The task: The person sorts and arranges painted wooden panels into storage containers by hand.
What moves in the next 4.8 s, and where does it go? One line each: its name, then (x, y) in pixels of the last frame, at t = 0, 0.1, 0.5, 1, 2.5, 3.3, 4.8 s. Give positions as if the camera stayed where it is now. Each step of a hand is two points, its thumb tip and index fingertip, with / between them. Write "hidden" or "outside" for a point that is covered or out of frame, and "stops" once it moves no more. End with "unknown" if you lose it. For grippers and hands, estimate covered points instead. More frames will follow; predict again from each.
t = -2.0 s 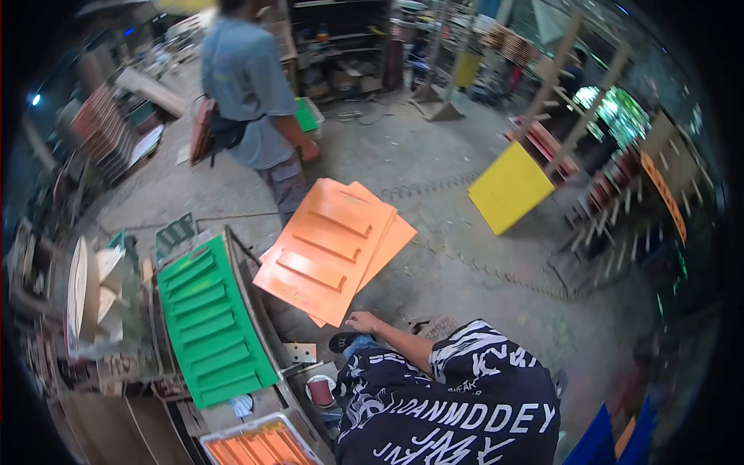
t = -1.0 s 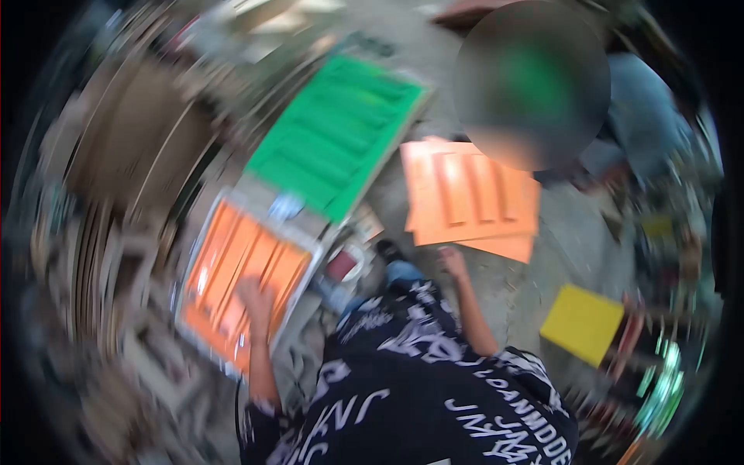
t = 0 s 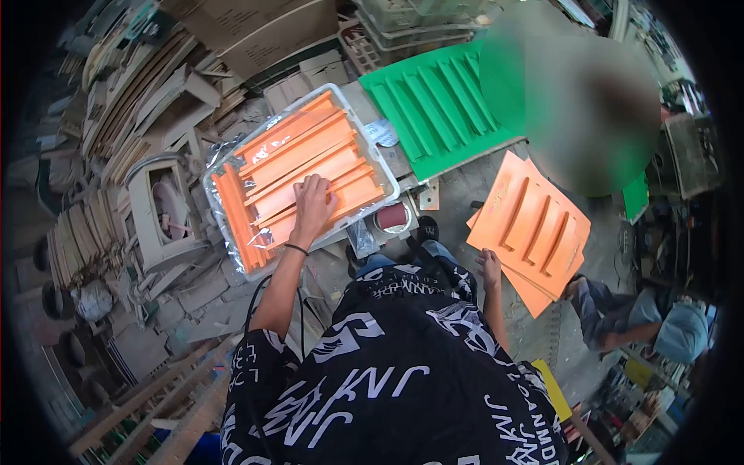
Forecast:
orange curved wooden slat: (517, 214) (517, 214) (517, 214) (514, 210) (261, 274) (271, 124) (276, 134)
left hand: (332, 193)/(329, 187) (333, 193)/(331, 188) (250, 171)/(248, 168) unknown
right hand: (485, 249)/(481, 249) (486, 252)/(483, 252) (510, 261)/(508, 262) (507, 215)/(528, 218) (268, 306)/(231, 259) (285, 133)/(262, 115) (291, 133)/(265, 118)

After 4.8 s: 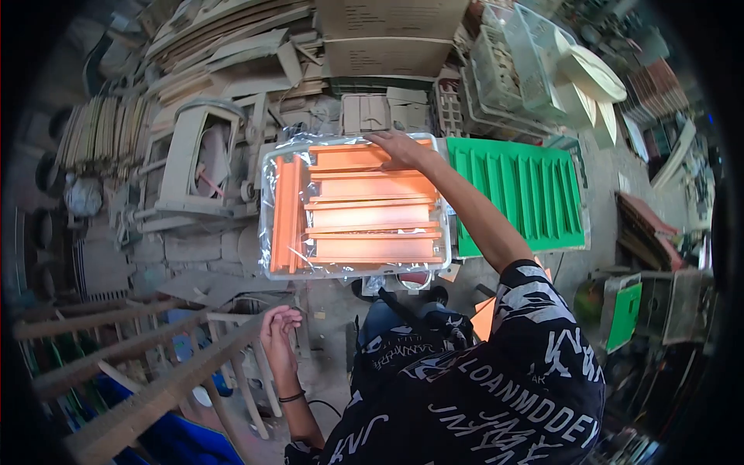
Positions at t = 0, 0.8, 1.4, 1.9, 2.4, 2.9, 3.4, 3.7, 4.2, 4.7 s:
orange curved wooden slat: hidden (534, 335) (543, 332) (438, 260) (271, 211) (283, 214) stops
orange curved wooden slat: (545, 348) (545, 348) (545, 348) (545, 348) (545, 348) (545, 348) (545, 348) (546, 352) (550, 379) (545, 407)
stack of flat orange panels: (485, 316) (485, 316) (485, 316) (485, 316) (485, 316) (485, 316) (572, 342) (545, 335) (552, 360) (545, 402)
left hand: (277, 314)/(286, 308) (324, 271)/(327, 267) (407, 280)/(405, 277) (463, 302)/(436, 264) (286, 216)/(260, 206) (285, 207)/(265, 205) (513, 295)/(506, 286) (513, 290)/(509, 295) (518, 309)/(514, 310) (486, 317)/(477, 317)
right hand: (386, 167)/(370, 138) (522, 354)/(531, 360) (530, 336)/(539, 340) (451, 326)/(443, 281) (490, 288)/(493, 276) (503, 371)/(505, 369) (541, 378)/(541, 384) (540, 378)/(530, 382) (535, 407)/(525, 416) (537, 432)/(522, 435)

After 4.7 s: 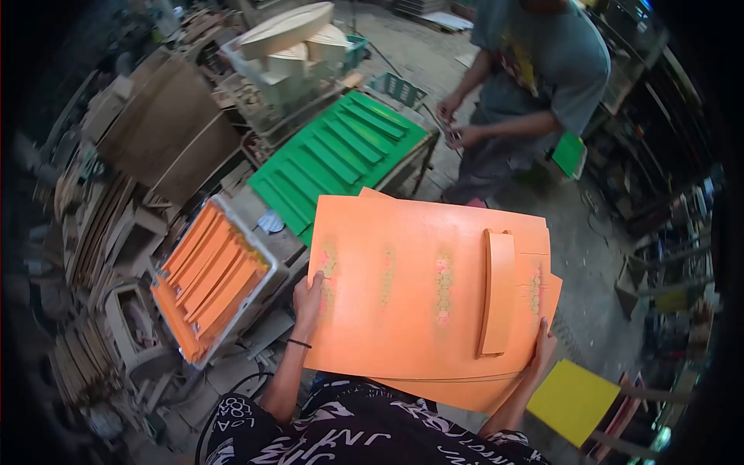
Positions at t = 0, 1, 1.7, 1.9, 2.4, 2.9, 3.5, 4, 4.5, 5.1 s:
orange curved wooden slat: (498, 292) (512, 290) (541, 291) (549, 285) (545, 306) (514, 317) (472, 349) (422, 381) (413, 376) (411, 370)
stack of flat orange panels: (428, 293) (477, 345) (508, 363) (515, 354) (509, 404) (512, 432) (504, 457) (409, 444) (388, 425) (433, 431)
left hand: (319, 272)/(323, 279) (363, 404)/(361, 397) (382, 384)/(380, 385) (394, 364)/(388, 364) (403, 402)/(397, 398) (391, 442)/(400, 442) outside (352, 456)/(355, 451) (345, 439)/(350, 437) (381, 450)/(384, 453)
right hand: (545, 317)/(535, 333) (556, 269)/(556, 280) (581, 285)/(579, 290) (587, 289)/(582, 296) (584, 293)/(582, 308) (563, 291)/(562, 291) (528, 308)/(533, 306) (467, 358)/(477, 361) (453, 358)/(461, 362) (471, 416)/(474, 412)

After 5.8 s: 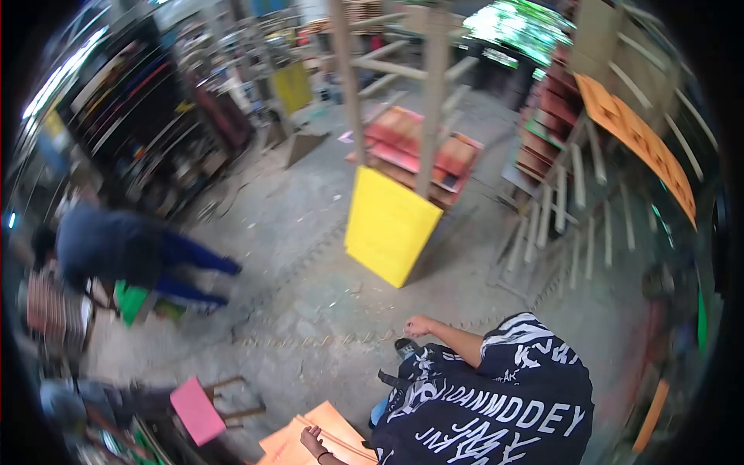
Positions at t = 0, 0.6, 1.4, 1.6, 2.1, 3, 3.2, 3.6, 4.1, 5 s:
orange panel with five slats: (642, 142) (642, 142) (644, 142) (644, 146) (648, 183) (517, 316) (436, 381) (359, 447) (301, 439) outside
left hand: (307, 430)/(311, 428) (321, 353)/(325, 354) (389, 433)/(397, 432) (390, 445)/(398, 444) (363, 461)/(368, 457) outside outside outside outside outside
right hand: (403, 331)/(406, 332) (567, 291)/(561, 290) (658, 165)/(658, 159) (660, 171)/(662, 164) (673, 214)/(675, 197) (612, 358)/(606, 329) (562, 395)/(546, 373) (480, 440)/(450, 430) (369, 443)/(343, 434) (312, 458)/(301, 452)

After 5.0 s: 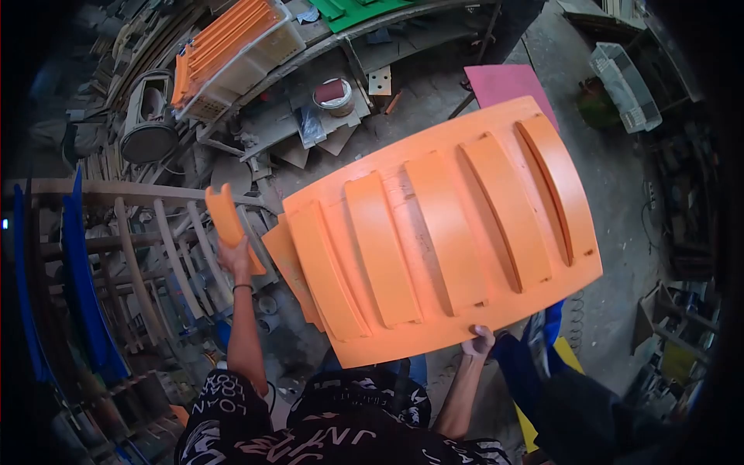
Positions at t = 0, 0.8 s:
orange curved wooden slat: (231, 227) (233, 262)
orange panel with five slats: (442, 230) (389, 241)
left hand: (246, 235)/(224, 235) (251, 275)/(231, 268)
right hand: (477, 328)/(480, 299) (403, 301)/(404, 287)

